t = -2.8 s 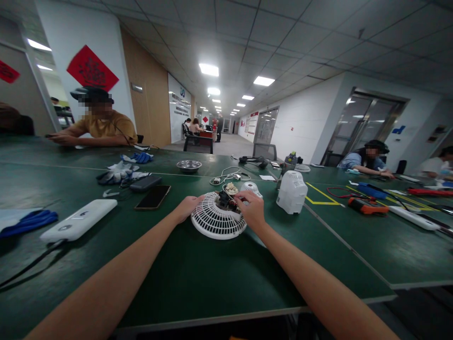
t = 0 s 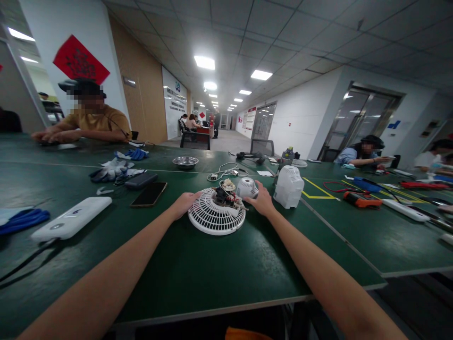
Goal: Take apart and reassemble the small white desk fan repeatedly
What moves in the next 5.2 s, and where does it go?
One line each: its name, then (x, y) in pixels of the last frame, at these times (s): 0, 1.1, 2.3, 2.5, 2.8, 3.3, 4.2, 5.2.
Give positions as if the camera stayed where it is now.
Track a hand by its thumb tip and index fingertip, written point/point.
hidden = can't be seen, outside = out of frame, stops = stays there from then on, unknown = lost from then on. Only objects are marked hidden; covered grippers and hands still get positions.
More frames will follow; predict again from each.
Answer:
white fan grille with motor: (217, 210) (216, 214) (215, 224) (215, 224) (214, 223) (217, 218) (219, 220) (219, 216)
white vented motor cover: (246, 188) (225, 192) stops
left hand: (206, 192)/(201, 200) (206, 192)/(202, 200) (220, 210)/(215, 199) (221, 210)/(216, 199) (220, 209)/(216, 199) (217, 204)/(217, 187) (222, 214)/(219, 179) (221, 206)/(215, 177)
right hand: (247, 197)/(255, 181) (236, 206)/(236, 182) (233, 209)/(234, 181) (233, 207)/(234, 183) (232, 208)/(233, 182) (230, 208)/(235, 179) (236, 212)/(231, 183) (241, 205)/(237, 181)

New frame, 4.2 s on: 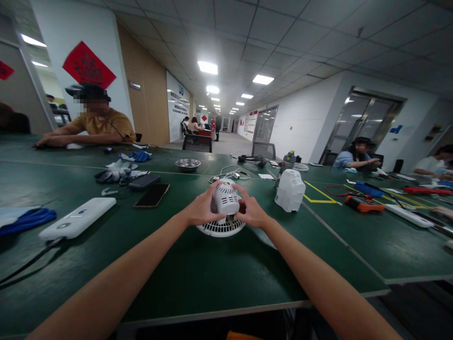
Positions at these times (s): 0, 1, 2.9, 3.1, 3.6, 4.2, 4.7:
white fan grille with motor: (221, 222) (221, 218) (224, 202) (222, 202) (217, 200) stops
white vented motor cover: (226, 198) (229, 196) (247, 195) (261, 189) (264, 196) stops
stack of white motor covers: (290, 191) (290, 191) (290, 191) (290, 191) (290, 188) (291, 186) (272, 176)
left hand: (224, 216)/(222, 182) (223, 209)/(218, 179) (212, 195)/(209, 196) (210, 195)/(207, 196) (207, 196)/(204, 197) stops
right hand: (238, 214)/(233, 186) (243, 208)/(240, 183) (246, 194)/(254, 184) (258, 197)/(266, 183) (286, 186)/(297, 175) (284, 191)/(303, 189) (266, 186)/(284, 177)

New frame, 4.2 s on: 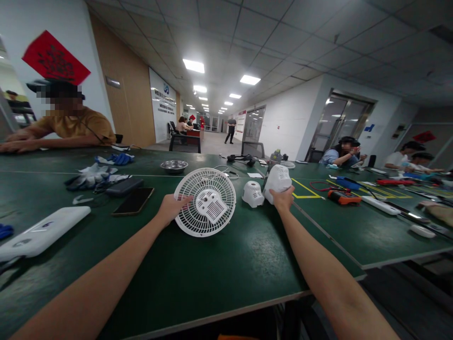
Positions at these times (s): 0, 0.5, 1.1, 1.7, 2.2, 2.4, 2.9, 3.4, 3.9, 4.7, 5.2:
white vented motor cover: (253, 195) (253, 195) (261, 195) (262, 196) (267, 197) (268, 198) (268, 199) hidden hidden hidden hidden
stack of white motor covers: (277, 183) (258, 175) (276, 171) (270, 177) (273, 179) (275, 179) (272, 188) stops
white vented motor cover: hidden hidden hidden hidden hidden hidden (277, 166) (246, 177) (242, 188) stops
right hand: (271, 189)/(289, 185) (254, 184)/(271, 175) (269, 181)/(288, 176) (266, 185)/(282, 179) (274, 180)/(287, 174) (275, 180)/(288, 174) (271, 179)/(289, 170) (248, 189)/(259, 176) (242, 199)/(253, 192) (229, 194)/(224, 200) (225, 196)/(217, 200)

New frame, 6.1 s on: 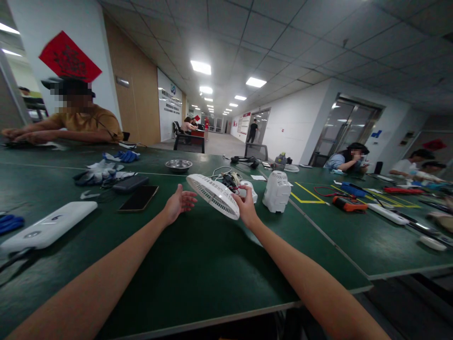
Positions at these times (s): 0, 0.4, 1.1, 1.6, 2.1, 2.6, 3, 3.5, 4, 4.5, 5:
white fan grille with motor: (214, 195) (209, 203) (207, 213) (207, 214) (208, 214) (208, 214) (208, 215) (209, 221) (209, 221) (206, 229) (207, 227)
white vented motor cover: (248, 190) (248, 190) (244, 193) (240, 187) (233, 189) (232, 187) (222, 186) (216, 194) (219, 197) stops
left hand: (184, 184)/(195, 196) (186, 192)/(191, 192) (197, 196)/(195, 200) (196, 196)/(195, 200) (197, 196)/(195, 201) (196, 196)/(195, 201) (197, 195)/(195, 200) (200, 193)/(204, 187) (212, 209)/(209, 197) (211, 213)/(207, 202) (211, 212)/(207, 203)
right hand: (232, 195)/(239, 187) (226, 202)/(234, 189) (246, 197)/(254, 182) (253, 188)/(244, 191) (244, 190)/(238, 191) (244, 189)/(240, 188) (230, 199)/(239, 180) (224, 209)/(228, 183) (231, 210)/(229, 185) (225, 212)/(227, 189) (223, 212)/(226, 194)

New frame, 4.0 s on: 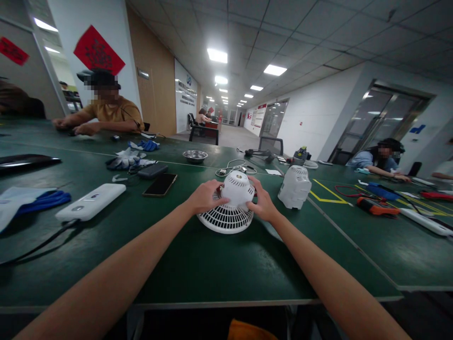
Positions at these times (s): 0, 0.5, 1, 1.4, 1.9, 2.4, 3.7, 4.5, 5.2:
left hand: (229, 200)/(226, 188) (228, 204)/(224, 193) (227, 203)/(224, 194) (228, 202)/(223, 194) (226, 202)/(223, 189) (230, 210)/(227, 170) (216, 189)/(216, 183) stops
right hand: (247, 203)/(247, 178) (242, 204)/(244, 182) (240, 204)/(243, 186) (240, 204)/(243, 186) (237, 203)/(242, 184) (243, 205)/(243, 178) (251, 201)/(248, 192) (242, 193)/(244, 179) (258, 183)/(260, 174)

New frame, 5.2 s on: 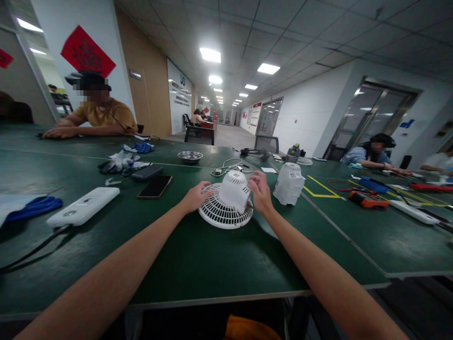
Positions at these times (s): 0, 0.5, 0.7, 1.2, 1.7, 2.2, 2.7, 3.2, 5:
white fan grille with motor: (225, 209) (225, 209) (225, 209) (223, 206) (222, 204) (222, 205) (221, 205) (219, 201) (222, 193)
white vented motor cover: (234, 190) (234, 190) (234, 190) (232, 187) (231, 186) (232, 185) (231, 185) (233, 183) (258, 185)
left hand: (213, 190)/(211, 184) (212, 189)/(210, 185) (211, 189)/(209, 185) (207, 186)/(204, 183) (207, 186)/(205, 183) (207, 186)/(205, 184) (207, 187)/(205, 184) (201, 178)/(205, 179) (210, 184)/(206, 185)
right hand: (252, 181)/(254, 172) (271, 184)/(274, 180) (270, 184)/(274, 182) (244, 198)/(246, 178) (240, 202)/(244, 180) (240, 202)/(244, 180) (240, 202)/(244, 180) (235, 202)/(244, 178) (255, 186)/(260, 177)

